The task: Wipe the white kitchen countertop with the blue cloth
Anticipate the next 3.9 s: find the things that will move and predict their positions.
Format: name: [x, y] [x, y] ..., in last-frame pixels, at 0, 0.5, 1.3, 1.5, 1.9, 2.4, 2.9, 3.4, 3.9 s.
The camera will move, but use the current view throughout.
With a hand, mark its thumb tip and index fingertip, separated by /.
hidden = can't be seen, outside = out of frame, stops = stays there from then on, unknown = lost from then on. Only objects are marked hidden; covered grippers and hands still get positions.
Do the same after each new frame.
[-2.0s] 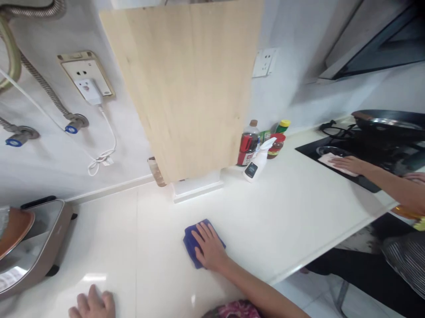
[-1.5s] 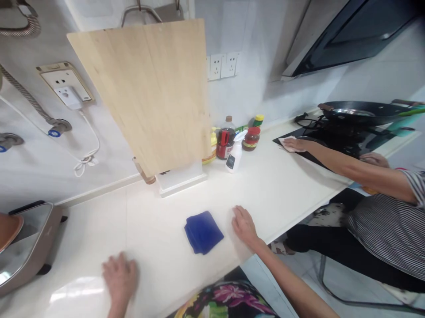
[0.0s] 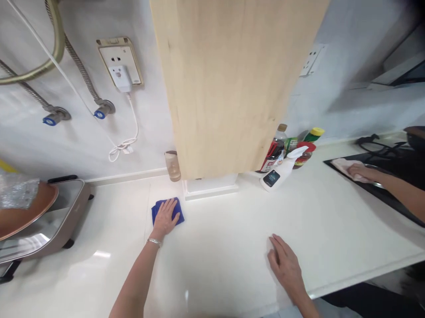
blue cloth: [167, 213] [171, 193] [168, 247] [162, 264] [160, 249] [157, 199] [159, 185] [160, 209] [207, 231]
left hand: [178, 213]/[176, 201] [180, 194]/[180, 185] [179, 247]/[176, 230] [173, 270]/[170, 248] [173, 250]/[168, 232] [168, 198]/[163, 189] [169, 184]/[165, 176] [172, 207]/[165, 198] [222, 240]/[216, 221]

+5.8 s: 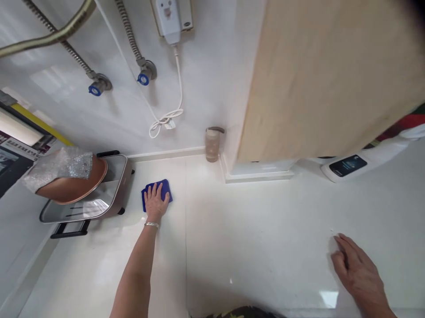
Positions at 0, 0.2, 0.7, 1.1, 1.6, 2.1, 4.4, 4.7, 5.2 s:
blue cloth: [157, 195] [154, 191] [147, 178] [148, 169] [157, 170] [192, 165] [141, 183] [139, 184] [173, 187]
left hand: [167, 193]/[161, 184] [163, 189]/[157, 180] [157, 177]/[152, 170] [156, 168]/[154, 161] [167, 167]/[161, 160] [202, 166]/[196, 157] [147, 183]/[141, 176] [147, 179]/[139, 173] [184, 186]/[176, 176]

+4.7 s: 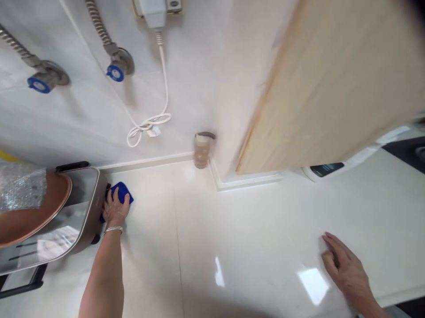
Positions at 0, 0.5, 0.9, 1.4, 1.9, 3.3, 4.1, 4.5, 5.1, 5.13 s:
blue cloth: [117, 201] [160, 202] [230, 223] [261, 274] [172, 289] [252, 218] [276, 194] [248, 209] [266, 270] [271, 273]
left hand: [127, 194]/[117, 188] [173, 199]/[163, 189] [246, 232]/[241, 213] [273, 297]/[282, 272] [179, 303]/[186, 275] [267, 227]/[260, 207] [288, 206]/[287, 191] [260, 215]/[256, 199] [274, 289]/[284, 266] [279, 294]/[290, 271]
right hand: [326, 254]/[325, 236] [327, 251]/[325, 235] [328, 249]/[326, 233] [332, 249]/[327, 233] [334, 252]/[329, 237] [331, 249]/[328, 234] [334, 249]/[329, 233] stops

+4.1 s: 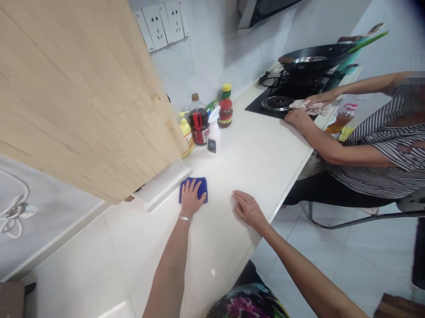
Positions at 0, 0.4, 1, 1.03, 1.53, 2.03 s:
blue cloth: [193, 190] [176, 217] [198, 261] [202, 260] [236, 237] [213, 263]
left hand: [204, 194]/[200, 182] [187, 215]/[180, 204] [211, 271]/[209, 247] [216, 273]/[214, 248] [255, 254]/[249, 230] [227, 276]/[225, 250]

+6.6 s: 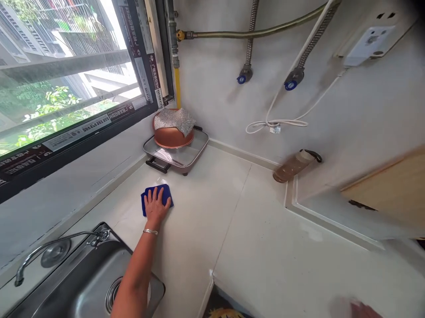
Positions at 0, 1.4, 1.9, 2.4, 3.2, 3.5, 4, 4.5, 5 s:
blue cloth: [157, 200] [141, 188] [124, 219] [143, 241] [166, 258] [151, 221] [136, 192] [149, 201] [207, 226]
left hand: [169, 198]/[162, 188] [153, 185]/[144, 178] [136, 210]/[123, 207] [155, 232]/[142, 225] [180, 257]/[171, 239] [164, 218]/[155, 207] [148, 186]/[138, 182] [161, 196]/[150, 190] [217, 232]/[213, 215]

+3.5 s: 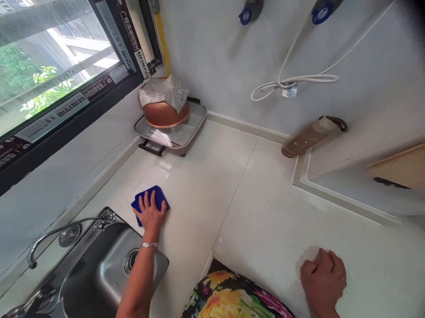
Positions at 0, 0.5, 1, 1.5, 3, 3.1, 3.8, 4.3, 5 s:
blue cloth: [150, 205] [132, 177] [146, 186] [205, 207] [263, 217] [267, 210] [239, 221] [219, 228] [218, 183]
left hand: [162, 201]/[153, 191] [144, 171]/[133, 167] [158, 181]/[147, 175] [216, 212]/[212, 196] [264, 226]/[276, 214] [270, 219]/[280, 207] unknown
right hand: [312, 263]/[324, 249] [314, 262]/[323, 249] [313, 261]/[324, 248] [313, 259]/[325, 246] [317, 255]/[330, 242] [317, 255]/[329, 241] [318, 256]/[326, 241] stops

